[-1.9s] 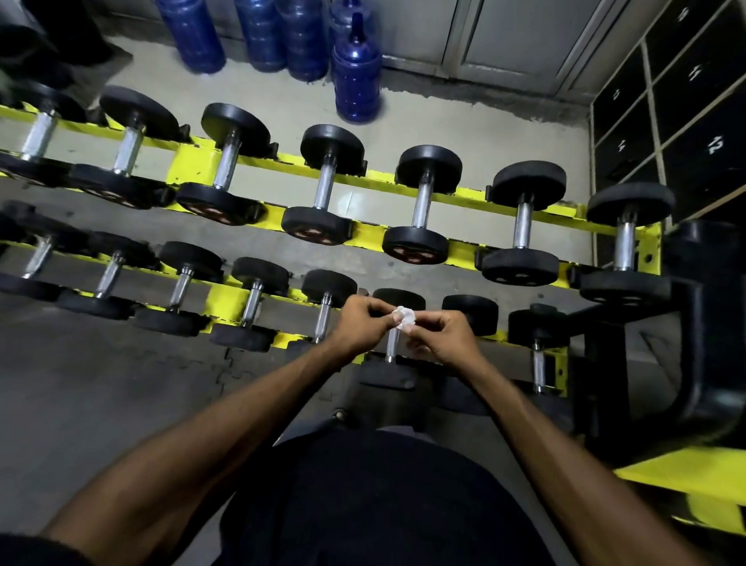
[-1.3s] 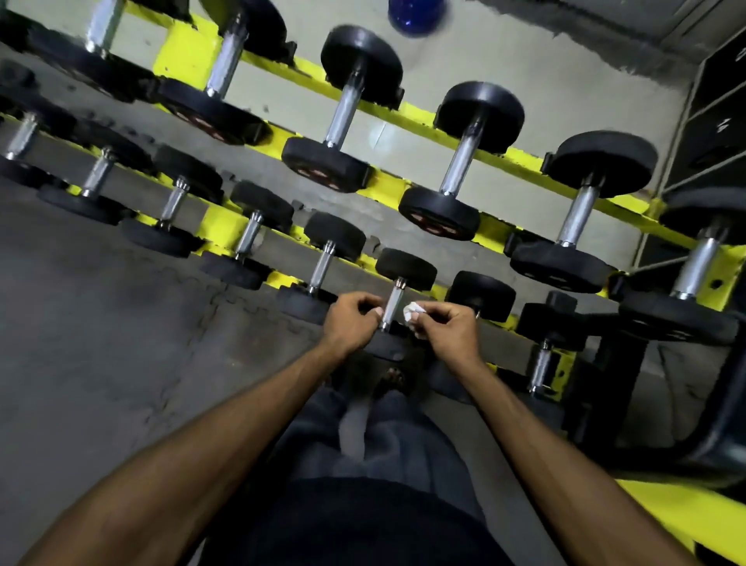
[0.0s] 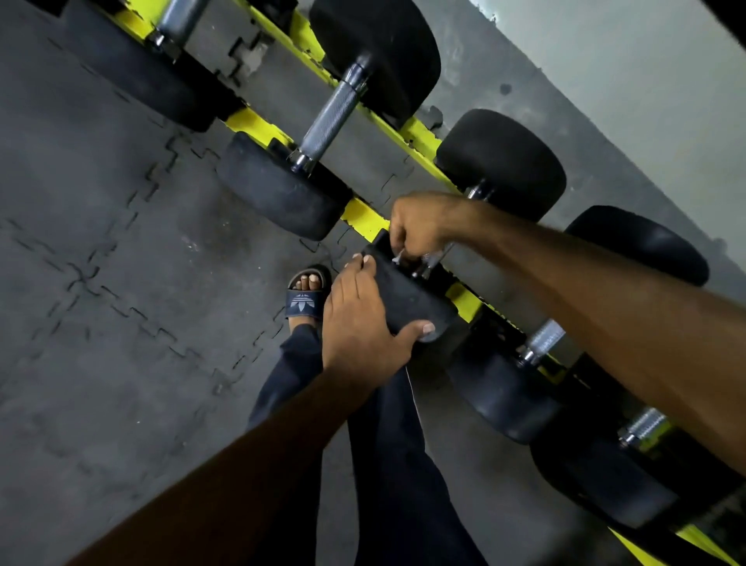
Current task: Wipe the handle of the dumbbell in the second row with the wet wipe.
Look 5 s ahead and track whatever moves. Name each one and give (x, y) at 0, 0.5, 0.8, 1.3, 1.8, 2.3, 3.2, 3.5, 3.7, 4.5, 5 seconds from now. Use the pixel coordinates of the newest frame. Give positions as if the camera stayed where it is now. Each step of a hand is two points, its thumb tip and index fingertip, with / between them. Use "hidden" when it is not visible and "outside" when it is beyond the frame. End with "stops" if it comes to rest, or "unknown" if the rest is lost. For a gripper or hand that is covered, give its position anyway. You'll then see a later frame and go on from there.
white wet wipe: (400, 258) (415, 266) (425, 271) (410, 257) (437, 280) (453, 251) (427, 255) (436, 237) (434, 237) (424, 236) (430, 268)
left hand: (431, 317)/(362, 249) (431, 317)/(362, 249) (430, 320)/(364, 255) (431, 320)/(366, 255) (431, 322)/(368, 258) (431, 322)/(370, 257) (430, 321)/(369, 257) (429, 322)/(371, 262) (425, 325)/(381, 273) (394, 321)/(396, 287) (394, 325)/(394, 287)
right hand: (415, 253)/(411, 261) (411, 249)/(411, 252) (427, 277)/(437, 275) (431, 276)/(417, 261) (435, 287)/(438, 272) (468, 249)/(457, 234) (434, 262)/(429, 251) (438, 237)/(436, 232) (441, 241)/(433, 236) (437, 228)/(431, 226) (434, 279)/(436, 278)

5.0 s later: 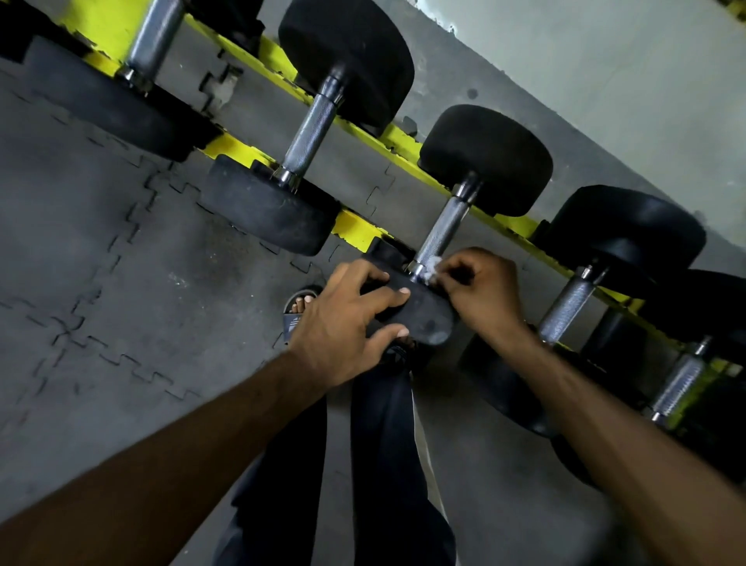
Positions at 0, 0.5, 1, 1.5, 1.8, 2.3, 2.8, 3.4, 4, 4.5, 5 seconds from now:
white wet wipe: (430, 268) (443, 259) (442, 264) (416, 239) (408, 257) (421, 226) (444, 242) (459, 237) (455, 241) (448, 195) (438, 206)
left hand: (403, 331)/(398, 291) (403, 329)/(397, 291) (402, 329)/(396, 292) (402, 329)/(396, 292) (402, 328)/(396, 292) (403, 329)/(398, 294) (397, 317)/(400, 294) (397, 307)/(397, 294) stops
right hand: (436, 279)/(438, 277) (445, 260)/(441, 243) (440, 265)/(443, 253) (433, 239)/(418, 227) (420, 241)/(414, 240) (428, 245)/(422, 245) (452, 238)/(450, 229) (455, 229)/(463, 218) (458, 231)/(458, 225) (454, 216)/(448, 195) (441, 222)/(437, 216)

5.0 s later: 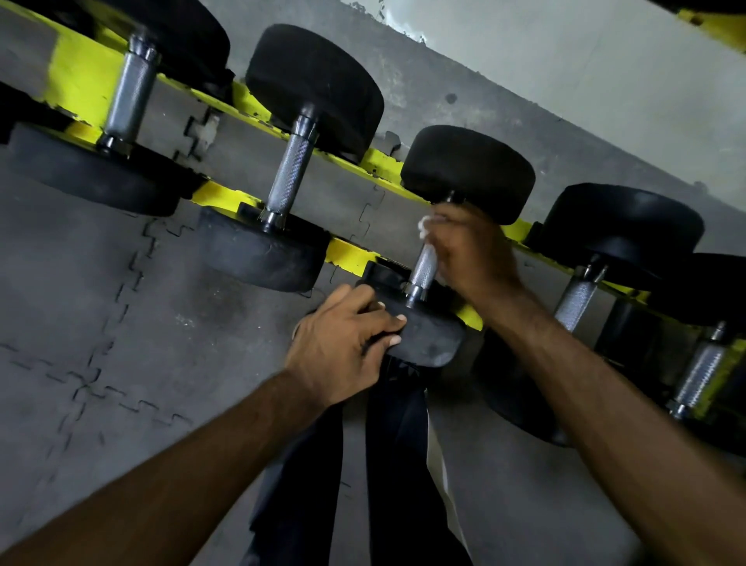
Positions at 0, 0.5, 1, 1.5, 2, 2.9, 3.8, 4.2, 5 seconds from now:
white wet wipe: (425, 225) (454, 243) (417, 227) (432, 278) (580, 344) (574, 357) (577, 331) (563, 336) (555, 317)
left hand: (396, 335)/(398, 320) (396, 335)/(397, 322) (396, 335)/(397, 321) (396, 332)/(404, 313) (521, 375)/(515, 351) (546, 406)/(531, 379) (547, 405)/(533, 377) (547, 403)/(532, 375) (548, 403)/(533, 371)
right hand: (430, 241)/(425, 235) (453, 230)/(460, 226) (423, 231)/(420, 224) (442, 286)/(432, 277) (579, 348)/(575, 332) (580, 361)/(575, 355) (573, 333)/(574, 321) (585, 342)/(567, 323) (580, 329)/(567, 324)

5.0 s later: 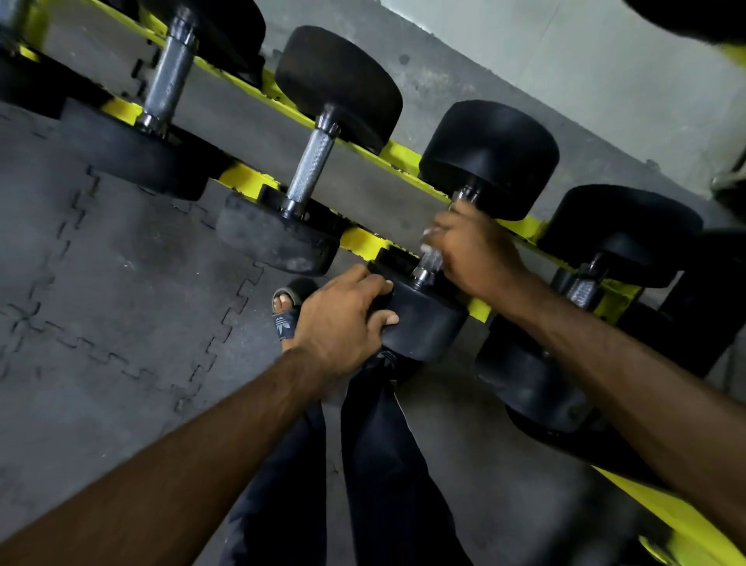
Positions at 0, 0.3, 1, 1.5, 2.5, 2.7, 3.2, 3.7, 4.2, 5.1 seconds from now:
white wet wipe: (429, 242) (416, 271) (440, 280) (438, 267) (455, 225) (462, 234) (450, 196) (453, 198) (458, 209) (468, 229)
left hand: (394, 311)/(387, 282) (396, 310)/(387, 282) (392, 315)/(402, 294) (395, 314)/(403, 295) (396, 315)/(403, 294) (397, 314)/(401, 295) stops
right hand: (450, 254)/(441, 250) (425, 242)/(422, 244) (445, 274)/(446, 260) (443, 270)/(441, 263) (456, 229)/(458, 226) (459, 226)/(465, 224) (463, 220)/(463, 202) (454, 224)/(448, 206) (425, 247)/(422, 249) (463, 224)/(473, 218)

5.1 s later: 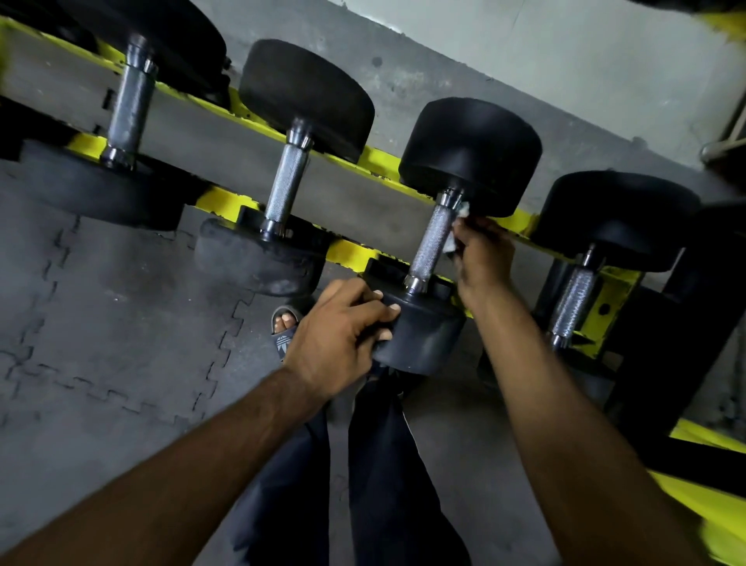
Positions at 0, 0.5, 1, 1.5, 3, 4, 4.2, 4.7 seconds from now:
white wet wipe: (456, 231) (440, 258) (426, 255) (413, 251) (477, 282) (564, 344) stops
left hand: (383, 327)/(390, 312) (389, 325)/(390, 311) (386, 326)/(390, 309) (385, 328)/(389, 310) (397, 335)/(405, 319) (556, 396)/(546, 368) stops
right hand: (450, 226)/(460, 220) (437, 263)/(441, 254) (392, 250)/(390, 245) (426, 261)/(424, 262) (480, 283)/(483, 263) (577, 346)/(551, 330) (555, 332)/(533, 330) (564, 351)/(591, 360)

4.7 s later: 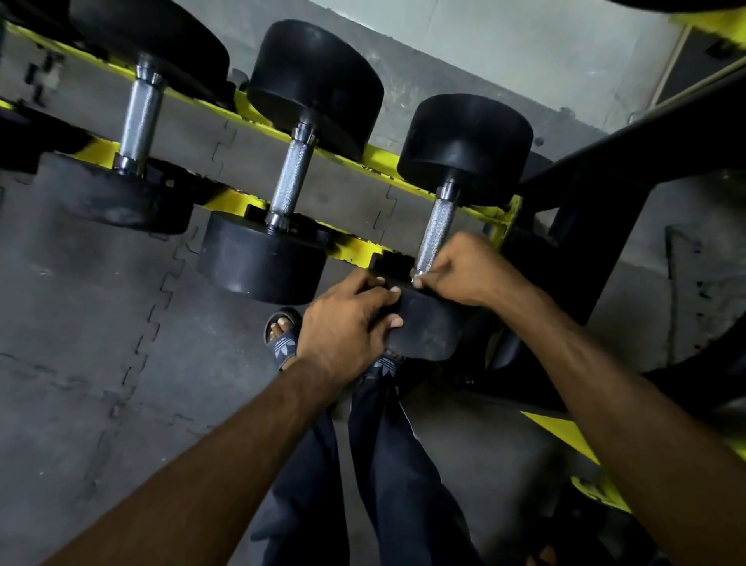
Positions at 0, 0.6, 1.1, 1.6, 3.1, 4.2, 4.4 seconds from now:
white wet wipe: (416, 278) (439, 273) (445, 276) hidden (418, 257) (440, 252) (443, 260)
left hand: (397, 319)/(395, 293) (403, 317)/(394, 294) (400, 312)/(393, 287) (403, 315)/(396, 289) (399, 311)/(398, 287) (395, 304)/(403, 284) (395, 305)/(399, 282)
right hand: (422, 283)/(444, 289) (441, 279)/(433, 258) (440, 288)/(448, 263) (405, 267)/(399, 260) (416, 256)/(423, 253) (434, 253)/(441, 248) (438, 264)/(442, 258)

